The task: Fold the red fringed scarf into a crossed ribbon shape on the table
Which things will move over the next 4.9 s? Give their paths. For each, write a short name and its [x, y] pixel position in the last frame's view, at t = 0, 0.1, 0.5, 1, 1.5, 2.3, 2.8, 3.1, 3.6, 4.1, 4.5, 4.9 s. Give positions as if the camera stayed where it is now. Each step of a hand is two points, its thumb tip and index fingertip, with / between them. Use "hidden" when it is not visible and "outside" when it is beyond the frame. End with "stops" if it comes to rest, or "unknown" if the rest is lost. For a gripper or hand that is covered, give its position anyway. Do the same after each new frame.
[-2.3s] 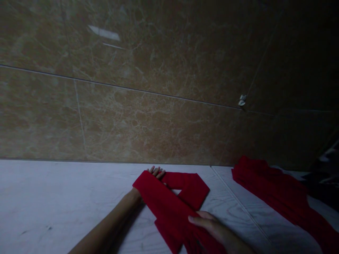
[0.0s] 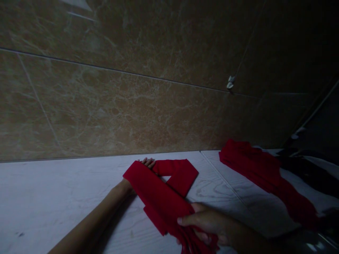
red fringed scarf: [165, 199] [165, 198] [164, 198] [162, 194] [162, 193] [155, 190] [159, 189] [158, 190] [158, 190] [157, 191] stops
left hand: [151, 176]/[154, 162] [152, 175]/[154, 162] [151, 175]/[154, 163] [151, 177]/[154, 163] [130, 202]/[138, 202] [134, 162]/[131, 168] [139, 162]/[141, 158] [144, 170]/[146, 161] [144, 169]/[147, 166] [126, 216]/[140, 216] [126, 217]/[144, 217] [132, 167]/[127, 168]
right hand: [175, 220]/[175, 221] [181, 217]/[182, 222] [170, 190]/[162, 177] [146, 210]/[141, 186] [147, 213]/[141, 188] [180, 157]/[181, 161] [180, 155]/[178, 153] [170, 166]/[168, 159] [169, 165]/[166, 161] [162, 171]/[159, 176] [165, 168]/[163, 173] [151, 194]/[153, 197]

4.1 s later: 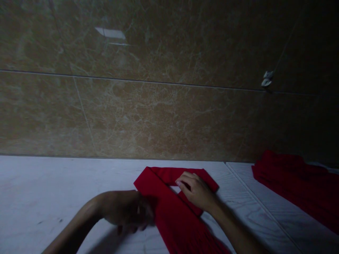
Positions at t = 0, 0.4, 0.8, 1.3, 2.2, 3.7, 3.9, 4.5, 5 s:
red fringed scarf: [173, 205] [173, 207] [174, 207] [177, 206] [180, 208] [178, 206] [178, 206] [180, 207] [181, 207]
left hand: [139, 228]/[153, 231] [138, 229]/[157, 234] [149, 173]/[144, 173] [150, 172]/[147, 174] [196, 239]/[205, 211] [164, 186]/[167, 173] [165, 187]/[171, 173] [192, 244]/[204, 214] [192, 242]/[204, 210]
right hand: [178, 182]/[176, 186] [182, 178]/[180, 184] [166, 208]/[167, 212] [161, 230]/[158, 229] [202, 190]/[196, 177] [187, 179]/[186, 170] stops

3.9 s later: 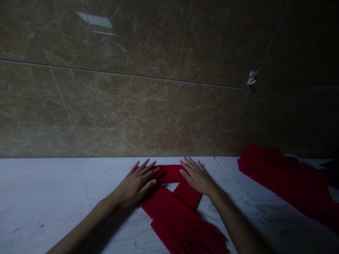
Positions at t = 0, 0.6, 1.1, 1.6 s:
left hand: [156, 183]/[162, 170] [181, 235]/[193, 206] [182, 233]/[193, 202] [176, 213]/[187, 201]
right hand: [180, 171]/[179, 162] [180, 173]/[179, 165] [180, 173]/[179, 165] [187, 164]/[182, 162]

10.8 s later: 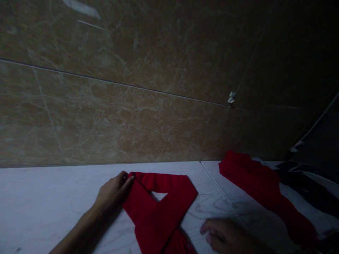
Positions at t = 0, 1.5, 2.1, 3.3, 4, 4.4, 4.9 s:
red fringed scarf: [159, 210] [153, 206] [154, 208] [155, 202] [156, 203] [157, 210] [152, 205]
left hand: [134, 177]/[129, 183] [150, 190]/[152, 184] [158, 201]/[149, 205] [149, 193]/[151, 176] [130, 173]/[125, 179] [126, 176]/[124, 173] [168, 226]/[182, 207]
right hand: [208, 236]/[201, 234] [164, 179]/[162, 171] outside/[154, 251] [166, 196]/[164, 180] [165, 227]/[162, 216] [172, 231]/[164, 212] [183, 172]/[183, 177]

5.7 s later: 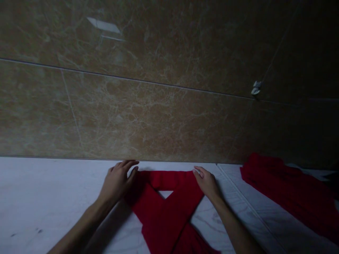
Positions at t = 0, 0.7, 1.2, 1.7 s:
left hand: [137, 167]/[140, 163] [139, 170]/[134, 179] [137, 169]/[134, 174] [156, 185]/[159, 177]
right hand: [195, 169]/[193, 169] [194, 170]/[195, 178] [193, 170]/[196, 176] [180, 179]/[177, 172]

